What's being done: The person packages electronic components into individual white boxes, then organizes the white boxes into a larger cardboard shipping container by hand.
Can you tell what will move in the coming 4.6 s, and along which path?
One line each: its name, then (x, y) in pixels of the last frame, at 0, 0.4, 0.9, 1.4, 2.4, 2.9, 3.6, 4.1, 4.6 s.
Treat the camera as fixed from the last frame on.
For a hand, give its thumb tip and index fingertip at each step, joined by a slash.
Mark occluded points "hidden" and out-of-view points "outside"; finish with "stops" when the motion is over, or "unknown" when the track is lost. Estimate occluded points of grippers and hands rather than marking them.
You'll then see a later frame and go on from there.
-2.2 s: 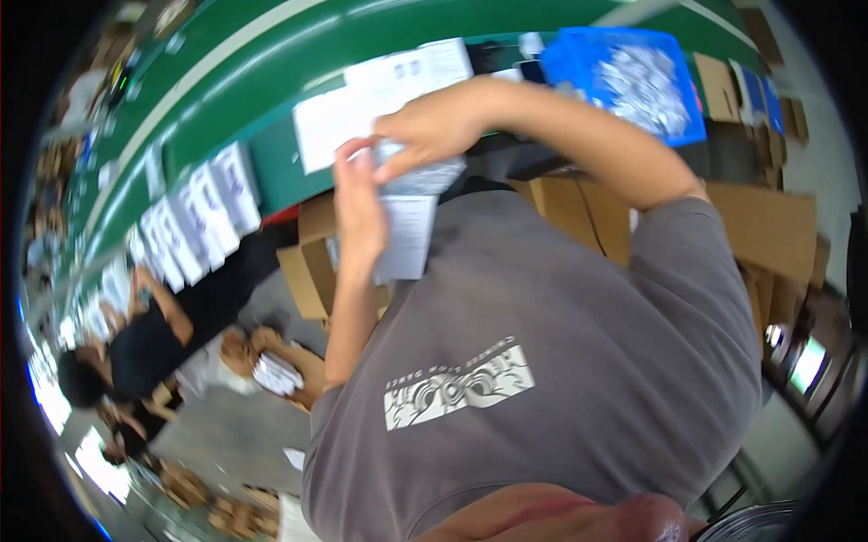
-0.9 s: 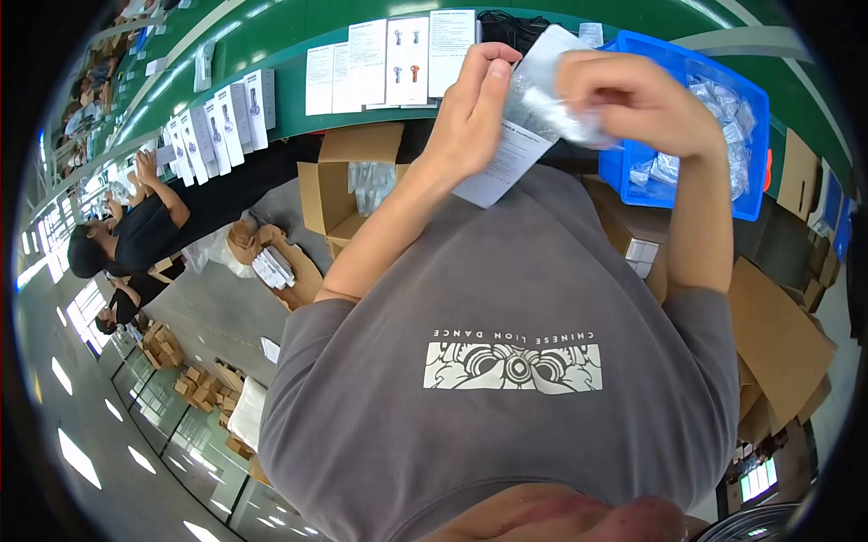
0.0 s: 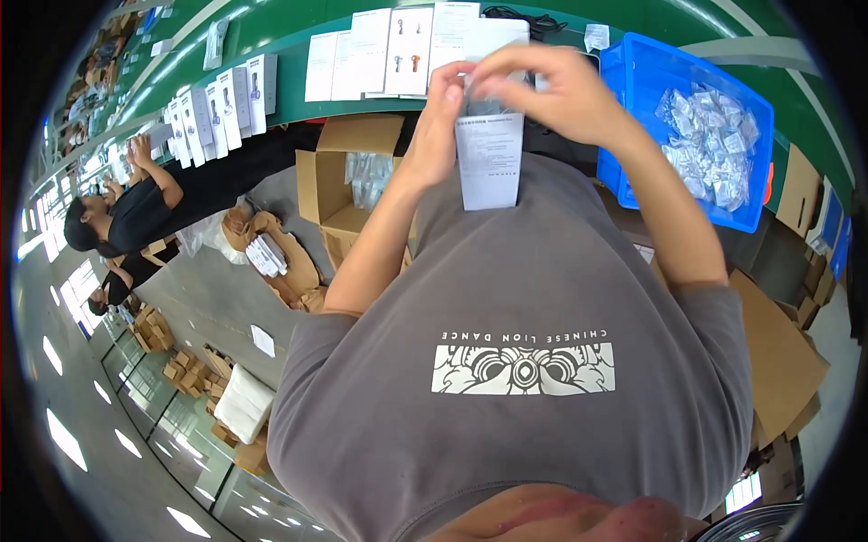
white product box: (490, 152) (483, 155) (477, 154) (483, 160) (492, 158) (486, 152) (413, 128) (381, 118) (359, 112)
left hand: (455, 86)/(476, 73) (462, 99)/(469, 88) (469, 113)/(463, 95) (484, 140)/(480, 117) (511, 137)/(492, 108) (503, 126)/(478, 90) (417, 96)/(400, 64) (384, 89)/(379, 52) (366, 87)/(359, 47)
right hand: (511, 97)/(502, 89) (506, 116)/(492, 111) (503, 108)/(491, 104) (515, 113)/(498, 111) (507, 100)/(489, 87) (499, 103)/(482, 92) (412, 68)/(396, 62) (384, 64)/(371, 58) (354, 86)/(337, 66)

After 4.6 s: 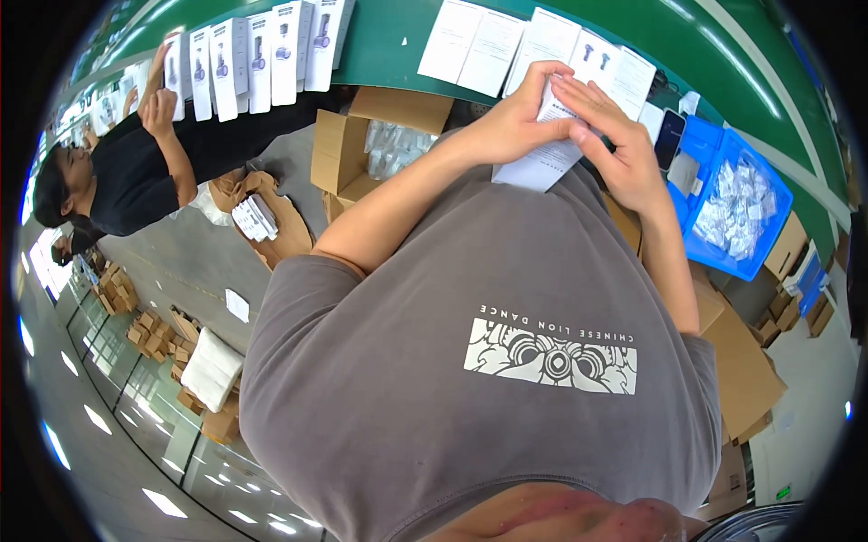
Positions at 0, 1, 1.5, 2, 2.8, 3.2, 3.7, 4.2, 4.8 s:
white product box: (545, 142) (497, 57) stops
bubble-wrapped device: hidden outside outside outside (657, 86) (730, 84) (681, 125) (673, 145) (662, 139)
white product box: (285, 51) (285, 51) (285, 51) (289, 47) (526, 92) (627, 154) (648, 174) (661, 185) (647, 187)
left hand: (575, 128)/(569, 72) outside outside (314, 51)/(286, 49) (507, 63)/(514, 21) (633, 88)/(641, 89) (662, 107)/(670, 96) (678, 130)/(671, 107) (659, 123)/(648, 110)
right hand: (575, 128)/(560, 92) (668, 106)/(666, 100) outside outside (687, 73)/(668, 50) (783, 116)/(764, 75) (686, 149)/(681, 126) (724, 167)/(728, 158) (761, 199)/(758, 192)

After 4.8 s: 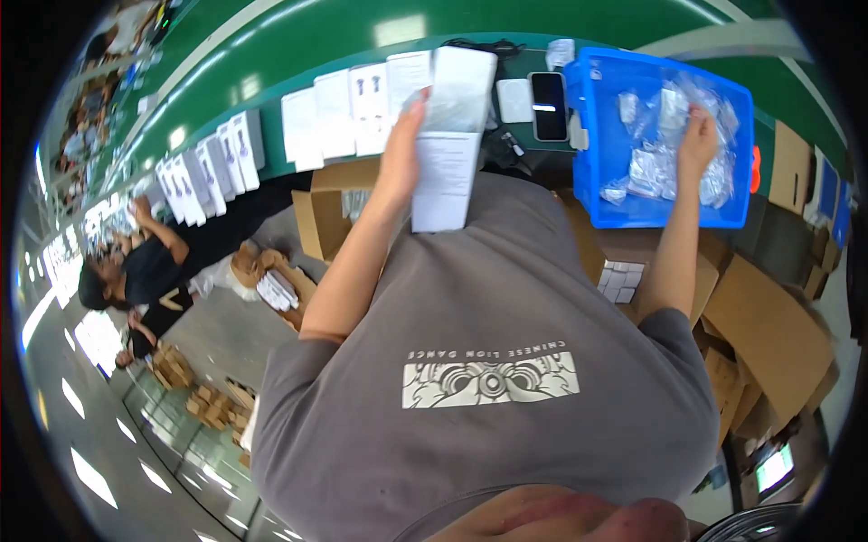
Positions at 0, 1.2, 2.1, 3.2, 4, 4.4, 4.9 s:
white product box: (445, 169) (458, 169) (410, 184) (407, 210) (411, 211) (403, 213) (407, 217)
small clear accessory bag: (697, 108) (471, 111) (415, 118) (422, 144) (414, 155) (409, 161) hidden
left hand: (413, 103)/(430, 93) (443, 115)/(465, 90) (397, 135)/(396, 96) (408, 161)/(393, 145) (400, 167)/(394, 129) (404, 145)/(412, 120) (417, 154)/(423, 129)
right hand: (695, 111)/(690, 106) (482, 143)/(479, 130) (453, 106)/(441, 103) (397, 111)/(377, 107) (417, 154)/(403, 136) (414, 110)/(409, 98) (410, 165)/(393, 149)

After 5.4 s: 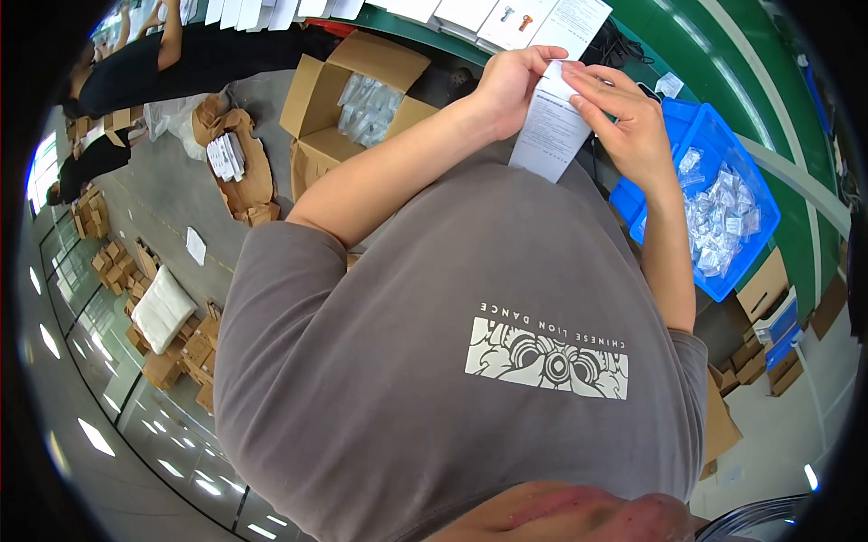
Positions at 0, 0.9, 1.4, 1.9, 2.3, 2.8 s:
white product box: (552, 127) (542, 115) (568, 105) (510, 76) outside outside
left hand: (549, 57)/(567, 53) (546, 72)/(558, 49) (599, 134)/(603, 52) (565, 76)/(551, 6) outside outside
right hand: (579, 99)/(568, 73) (568, 76)/(564, 61) (608, 95)/(605, 74) (564, 66)/(550, 23) unknown

